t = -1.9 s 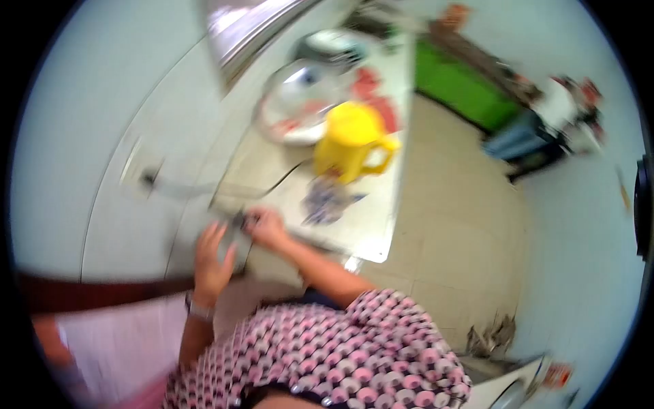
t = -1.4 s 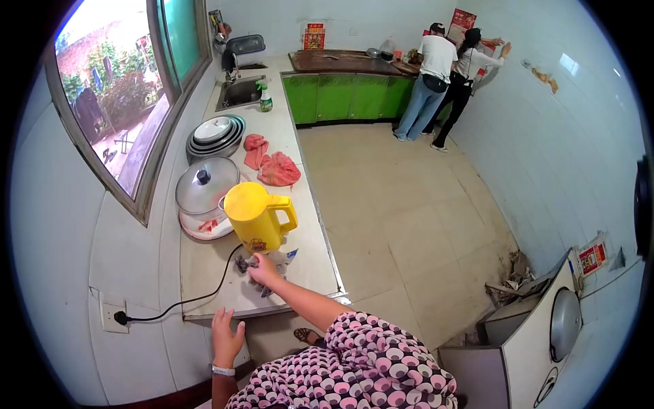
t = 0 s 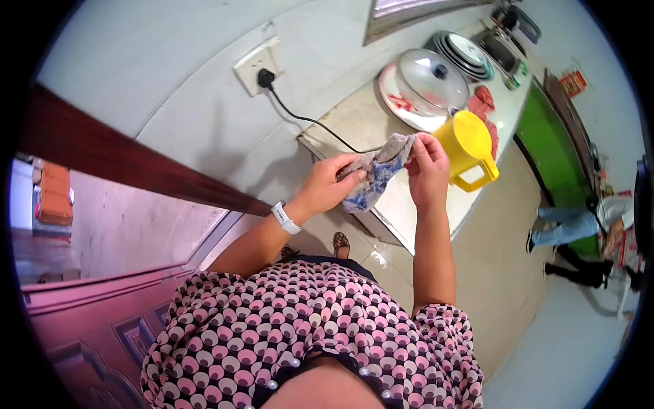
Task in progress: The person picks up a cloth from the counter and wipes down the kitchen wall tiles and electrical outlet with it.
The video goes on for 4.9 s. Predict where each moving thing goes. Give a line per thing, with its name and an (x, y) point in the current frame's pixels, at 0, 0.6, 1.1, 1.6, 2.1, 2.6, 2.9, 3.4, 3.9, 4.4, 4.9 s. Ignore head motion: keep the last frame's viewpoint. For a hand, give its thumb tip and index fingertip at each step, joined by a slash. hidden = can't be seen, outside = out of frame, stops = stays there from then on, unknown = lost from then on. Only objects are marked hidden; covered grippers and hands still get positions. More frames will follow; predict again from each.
grey and blue cloth: (376, 172) (306, 161) (336, 95) (289, 77) (301, 90) (290, 80) (301, 96) (300, 92) (296, 90) (301, 93) (301, 98)
left hand: (365, 175)/(365, 155) (273, 156)/(274, 155) (284, 189)/(284, 177) (246, 203)/(245, 194) (245, 204)/(243, 195) (249, 199)/(247, 190) (245, 207)/(244, 199) (245, 201)/(245, 193) (247, 197)/(246, 189) (243, 199)/(242, 191) (242, 202)/(240, 194)
right hand: (418, 139)/(414, 136) (351, 136)/(343, 145) (336, 57)/(336, 55) (291, 52)/(293, 43) (298, 73)/(303, 67) (286, 56)/(294, 53) (296, 78)/(304, 73) (296, 71)/(295, 64) (292, 68)/(292, 63) (300, 69)/(298, 65) (302, 73)/(301, 69)

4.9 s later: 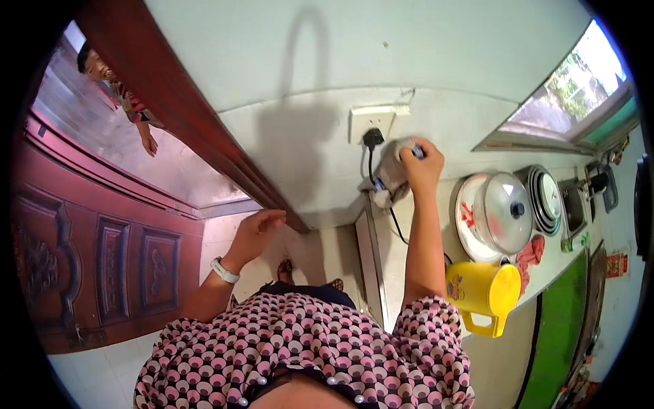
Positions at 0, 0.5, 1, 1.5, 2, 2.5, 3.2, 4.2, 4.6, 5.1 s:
grey and blue cloth: (391, 172) (428, 190) (400, 249) (354, 246) (331, 229) (324, 243) (351, 222) (358, 218) (343, 222) (361, 210)
left hand: (279, 222)/(282, 212) (281, 220)/(284, 209) (343, 262)/(350, 224) (327, 256)/(332, 239) (301, 238)/(300, 225) (318, 245)/(322, 218) (317, 234)/(318, 220) (344, 242)/(348, 219) (323, 244)/(327, 220) (348, 240)/(349, 214)
right hand: (406, 146)/(409, 141) (462, 160)/(458, 154) (459, 205)/(453, 212) (392, 242)/(388, 232) (372, 216)/(367, 216) (325, 227)/(331, 231) (389, 218)/(394, 202) (398, 176)/(408, 168) (384, 207)/(406, 183) (399, 168)/(415, 155)

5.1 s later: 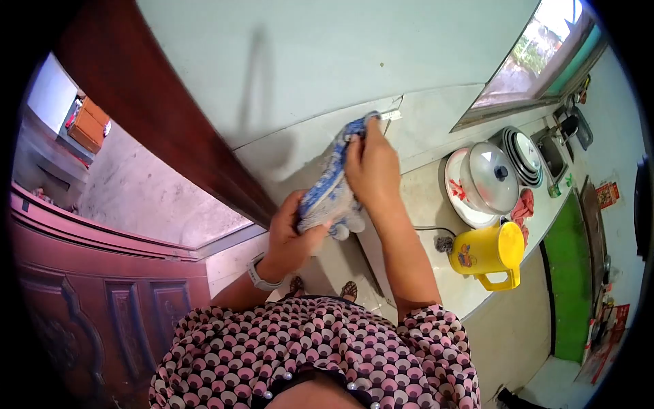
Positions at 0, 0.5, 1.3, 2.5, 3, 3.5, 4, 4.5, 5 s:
grey and blue cloth: (333, 186) (321, 200) (315, 202) (335, 220) (325, 222) (370, 216) (378, 202) (377, 207) (370, 203)
left hand: (329, 220)/(322, 193) (309, 236)/(303, 215) (313, 226)/(309, 209) (324, 234)/(324, 215) (318, 232)/(318, 214) (355, 241)/(356, 218) (366, 228)/(367, 207) (363, 231)/(364, 213) (361, 229)/(361, 209)
right hand: (357, 135)/(369, 120) (350, 165)/(374, 144) (335, 171)/(351, 155) (374, 166)/(372, 166) (355, 186)/(358, 178) (405, 159)/(403, 153) (383, 124)/(385, 120) (397, 138)/(399, 134) (383, 129)/(381, 125)

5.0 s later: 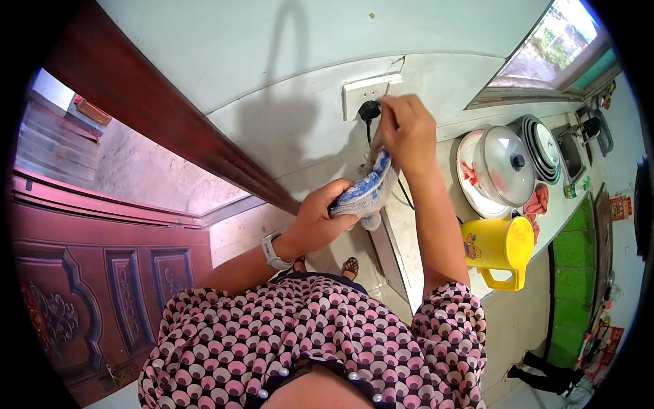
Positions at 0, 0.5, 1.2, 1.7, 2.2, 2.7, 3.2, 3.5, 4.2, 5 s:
grey and blue cloth: (370, 186) (366, 193) (371, 205) (352, 200) (355, 223) (379, 192) (388, 174) (364, 195) (380, 199) (410, 255)
left hand: (358, 215)/(360, 192) (354, 220)/(358, 196) (351, 240)/(358, 216) (341, 225)/(344, 205) (345, 243)/(352, 222) (363, 222)/(366, 199) (368, 216)/(371, 191) (357, 226)/(362, 198) (370, 207)/(378, 183) (415, 270)/(431, 254)
right hand: (391, 103)/(389, 98) (388, 95)/(387, 91) (405, 115)/(406, 113) (385, 103)/(384, 101) (361, 154)/(365, 145) (384, 80)/(384, 71) (406, 69)/(408, 68) (353, 94)/(352, 89) (427, 176)/(432, 155) (463, 231)/(462, 224)

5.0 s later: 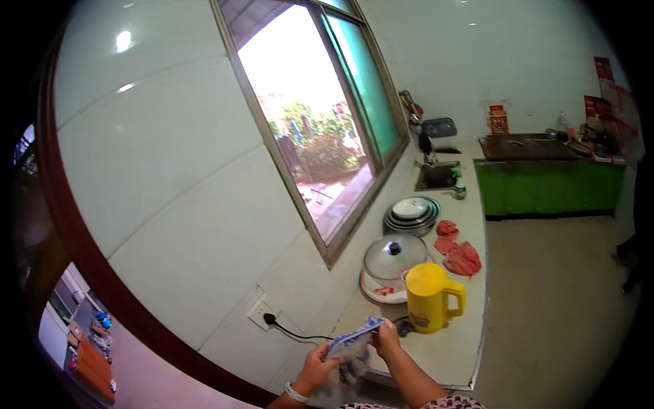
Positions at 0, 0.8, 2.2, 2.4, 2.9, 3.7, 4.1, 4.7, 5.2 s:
grey and blue cloth: (349, 358) (314, 347) (286, 318) (298, 337) (291, 328) (291, 334) (290, 333) (282, 385) (276, 358)
left hand: (344, 358)/(344, 344) (308, 364)/(305, 353) (302, 342)/(294, 334) (306, 350)/(300, 343) (294, 358)/(286, 349) (293, 349)/(285, 339) (297, 354)/(289, 343) (272, 384)/(264, 375) (274, 365)/(266, 358)
right hand: (376, 319)/(373, 317) (324, 311)/(327, 306) (269, 283)/(268, 278) (289, 300)/(285, 294) (295, 293)/(293, 288) (286, 290)/(280, 287) (282, 290)/(277, 286) (297, 364)/(295, 361) (277, 323)/(279, 320)

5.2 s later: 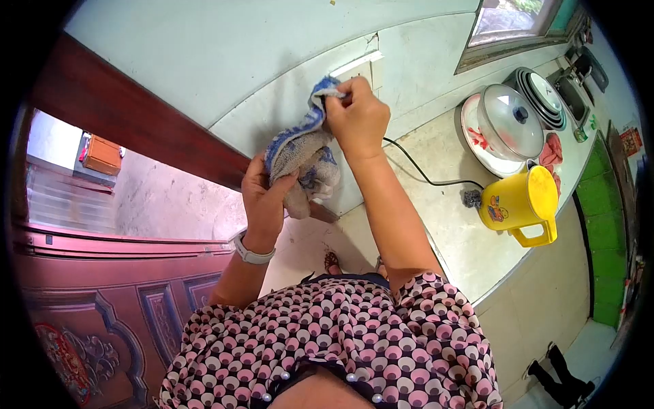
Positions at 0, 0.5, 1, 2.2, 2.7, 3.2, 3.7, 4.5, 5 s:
grey and blue cloth: (305, 153) (315, 163) (323, 168) (383, 210) (403, 199) (337, 202) (78, 67) (276, 178) (105, 12)
left hand: (295, 167)/(288, 148) (303, 180)/(296, 162) (315, 184)/(310, 165) (368, 203)/(373, 185) (406, 195)/(409, 179) (312, 212)/(310, 197) (173, 201)/(164, 191) (176, 187)/(139, 174) (177, 183)/(141, 169)
right hand: (337, 91)/(344, 88) (358, 117)/(364, 128) (353, 123)/(347, 140) (429, 224)/(429, 227) (415, 224)/(422, 193) (359, 205)/(355, 201) unknown

